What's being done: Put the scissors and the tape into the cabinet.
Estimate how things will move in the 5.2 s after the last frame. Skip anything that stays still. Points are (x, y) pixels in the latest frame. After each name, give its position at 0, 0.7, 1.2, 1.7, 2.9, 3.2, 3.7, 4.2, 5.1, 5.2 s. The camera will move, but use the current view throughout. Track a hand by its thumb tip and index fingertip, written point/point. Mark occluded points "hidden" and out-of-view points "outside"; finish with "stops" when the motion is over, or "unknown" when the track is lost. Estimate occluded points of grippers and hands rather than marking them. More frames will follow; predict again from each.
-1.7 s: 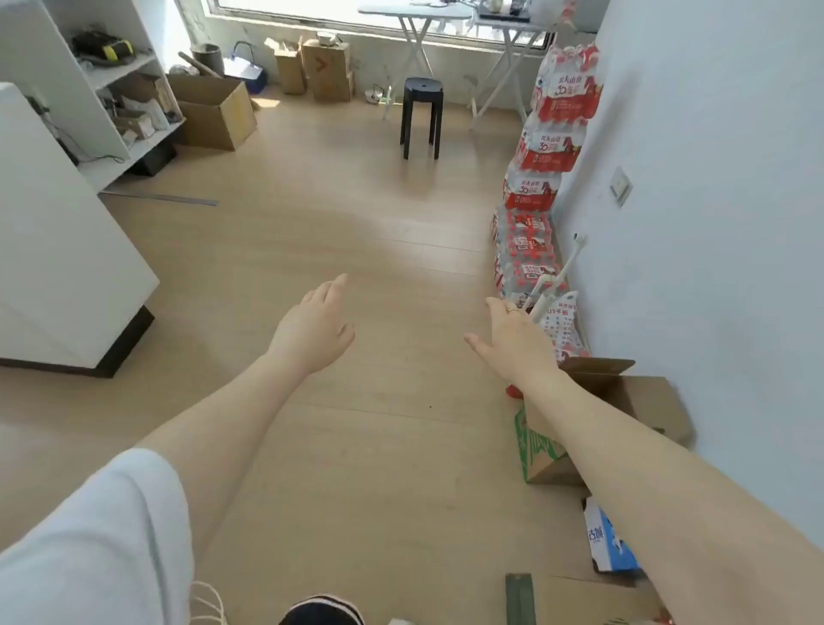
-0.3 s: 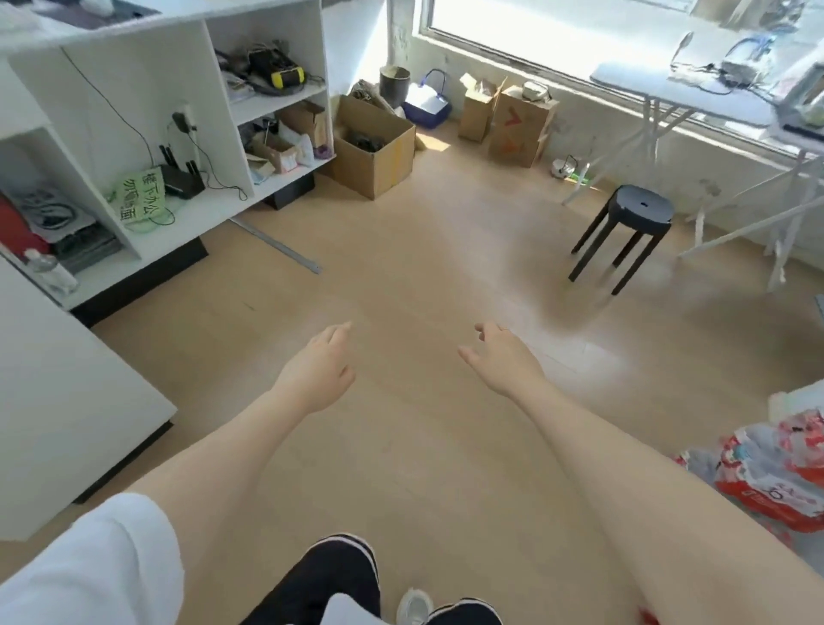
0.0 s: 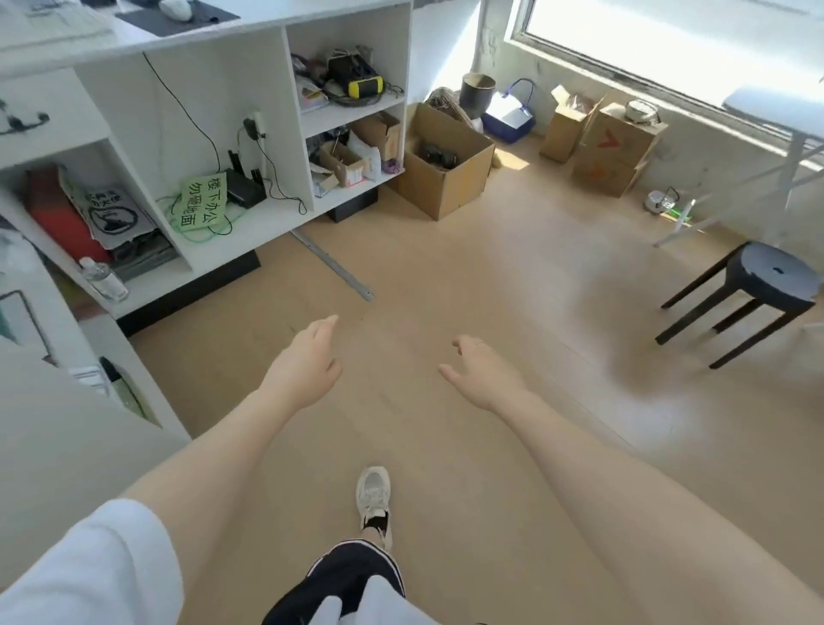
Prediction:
blue-handled scissors: hidden outside outside outside (326, 18) (323, 20) (352, 37) (356, 71) stops
roll of clear packing tape: hidden outside outside outside outside outside outside (410, 37) (387, 69) (388, 68)
left hand: (335, 353)/(332, 309) (391, 111)/(390, 90) (344, 8)/outside outside (331, 11)/(318, 6) (320, 22)/(312, 9) (341, 21)/(337, 25) (354, 70)/(346, 67) (357, 66)/(348, 67) (357, 62)/(349, 66)
right hand: (440, 361)/(454, 340) (445, 122)/(453, 121) (388, 30)/(389, 29) outside outside outside (392, 14)/(389, 10) (415, 64)/(414, 61) (390, 82)/(389, 76) (390, 81)/(389, 74)

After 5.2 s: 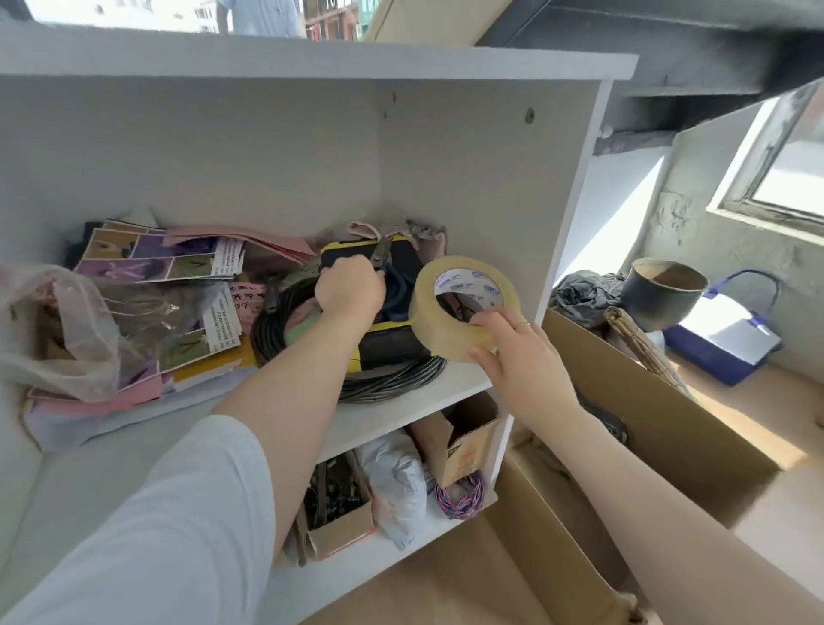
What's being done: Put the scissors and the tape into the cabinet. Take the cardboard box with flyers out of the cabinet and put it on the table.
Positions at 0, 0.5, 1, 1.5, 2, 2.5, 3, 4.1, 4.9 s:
blue-handled scissors: (391, 277) (368, 289) (368, 289) (368, 289) (368, 289) hidden hidden hidden hidden
roll of clear packing tape: (463, 307) (384, 252) (371, 243) (290, 96) (290, 96) hidden hidden hidden hidden
left hand: (378, 266)/(356, 272) (348, 411)/(325, 335) (347, 408)/(315, 373) (213, 447)/(235, 366) unknown
right hand: (470, 343)/(469, 318) (398, 263)/(397, 244) (399, 260)/(399, 237) (365, 389)/(366, 384) unknown

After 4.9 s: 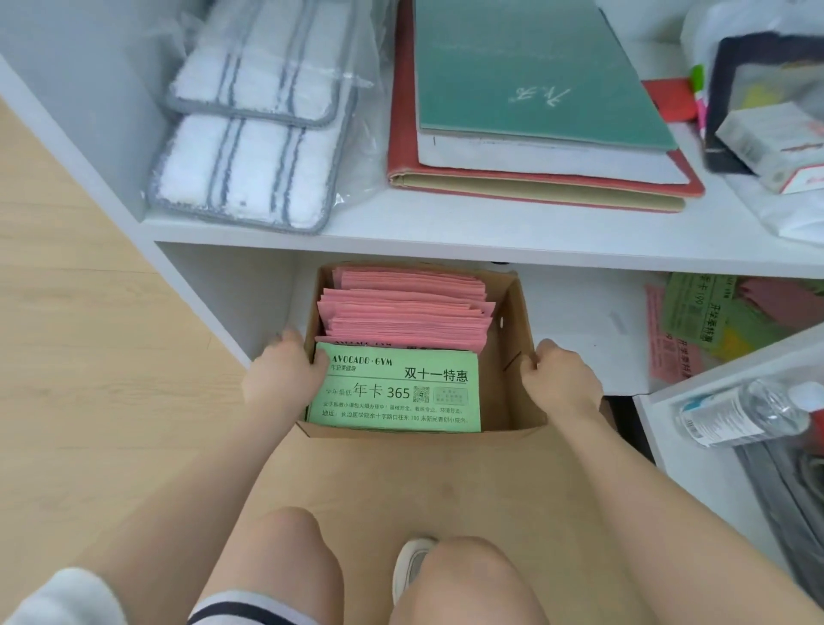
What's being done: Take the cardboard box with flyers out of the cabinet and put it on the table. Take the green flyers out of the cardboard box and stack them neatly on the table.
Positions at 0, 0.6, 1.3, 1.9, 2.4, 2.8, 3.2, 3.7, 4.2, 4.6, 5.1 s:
cardboard flyer box: (418, 350) (426, 394) hidden hidden hidden hidden hidden hidden hidden hidden hidden
stack of green 365 flyers: (395, 390) (401, 436) hidden hidden hidden hidden hidden hidden hidden hidden hidden
left hand: (314, 348)/(294, 347) (304, 368)/(290, 379) unknown
right hand: (532, 352)/(541, 363) (555, 379)/(566, 405) unknown

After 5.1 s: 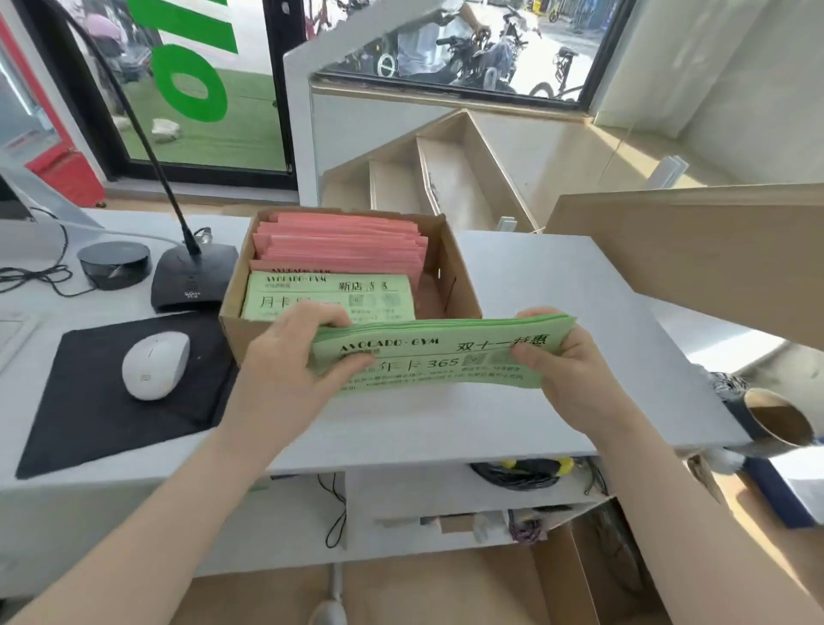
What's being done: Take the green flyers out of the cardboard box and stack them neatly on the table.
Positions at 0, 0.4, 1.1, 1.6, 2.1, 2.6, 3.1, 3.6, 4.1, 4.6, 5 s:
stack of green 365 flyers: (438, 354) (454, 434) (447, 402) (549, 371) (616, 306) (590, 277) (558, 249) (552, 262) (557, 275) (558, 254) (558, 252)
left hand: (374, 354)/(348, 322) (375, 430)/(371, 407) (378, 408)/(384, 380) (487, 368)/(501, 341) (562, 298)/(549, 291) (559, 275)/(555, 251) (518, 249)/(507, 242) (521, 233)/(517, 222) (558, 234)/(563, 220) (532, 268)/(510, 246) (530, 267)/(513, 250)
right hand: (500, 356)/(515, 330) (509, 430)/(510, 408) (499, 418)/(496, 392) (600, 393)/(606, 371) (662, 325)/(668, 309) (611, 304)/(619, 295) (601, 264)/(596, 253) (596, 276)/(596, 269) (587, 249)/(579, 249) (602, 251)/(599, 248) (602, 260)/(598, 250)

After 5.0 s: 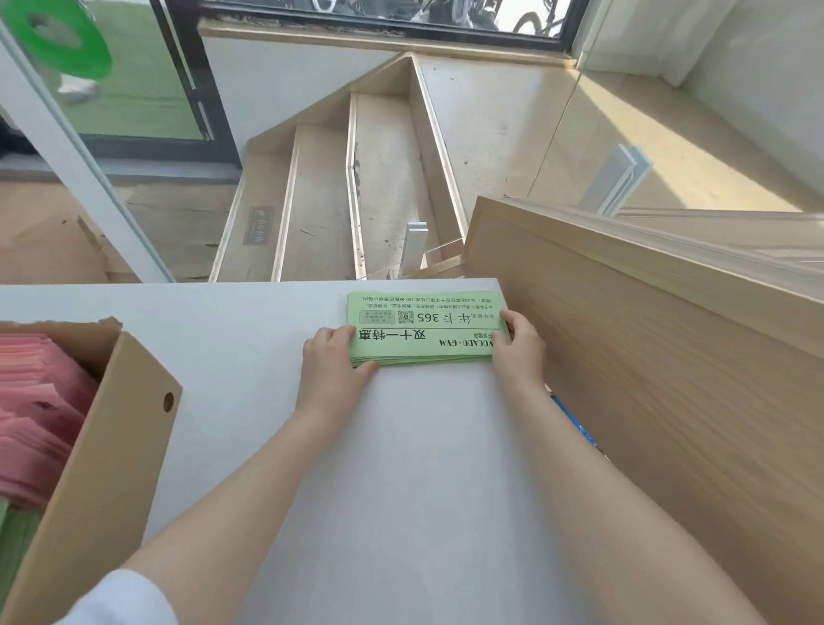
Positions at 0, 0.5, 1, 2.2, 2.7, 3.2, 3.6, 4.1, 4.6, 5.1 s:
stack of green 365 flyers: (427, 325) (410, 339) stops
stack of green 88 flyers: outside outside outside outside outside outside outside outside outside (361, 624)
left hand: (370, 358)/(350, 325) (336, 382)/(337, 362) outside outside unknown
right hand: (500, 333)/(501, 311) (401, 358)/(377, 350) outside outside outside outside outside outside outside outside/(414, 587)

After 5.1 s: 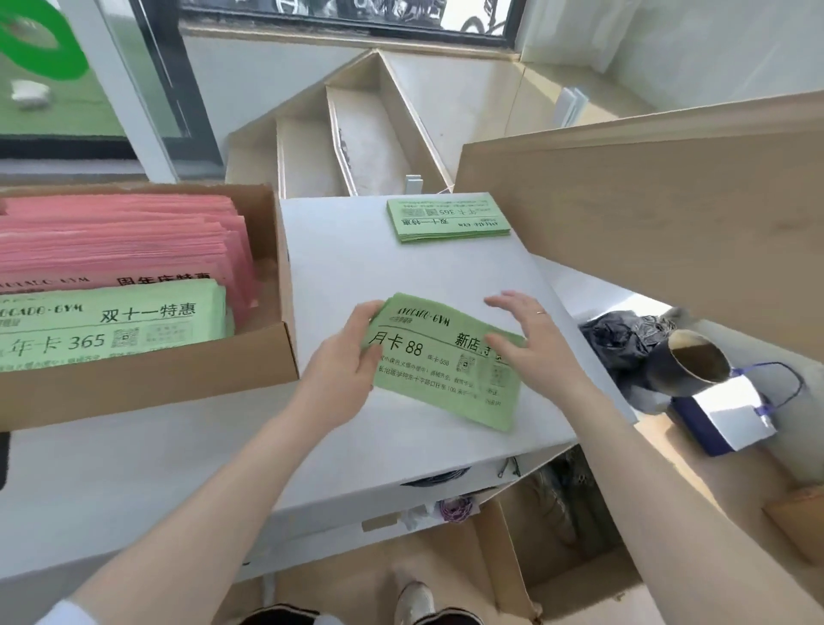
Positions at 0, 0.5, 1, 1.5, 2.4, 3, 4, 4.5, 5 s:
stack of green 88 flyers: (444, 360) (456, 302) (461, 235) (446, 213) (445, 229) (442, 230) (448, 212) stops
left hand: (376, 340)/(389, 303) (422, 255)/(409, 233) (413, 256)/(407, 245) (396, 177)/(391, 169) (423, 246)/(403, 188) (424, 244)/(412, 190) (422, 191)/(408, 179) (251, 219)/(256, 200) (23, 342)/(54, 283)
right hand: (485, 335)/(482, 302) (469, 240)/(460, 242) (502, 217)/(509, 205) (494, 202)/(498, 192) (474, 236)/(490, 212) (467, 243)/(444, 183) (476, 211)/(477, 196) (301, 216)/(283, 223) (180, 290)/(201, 286)

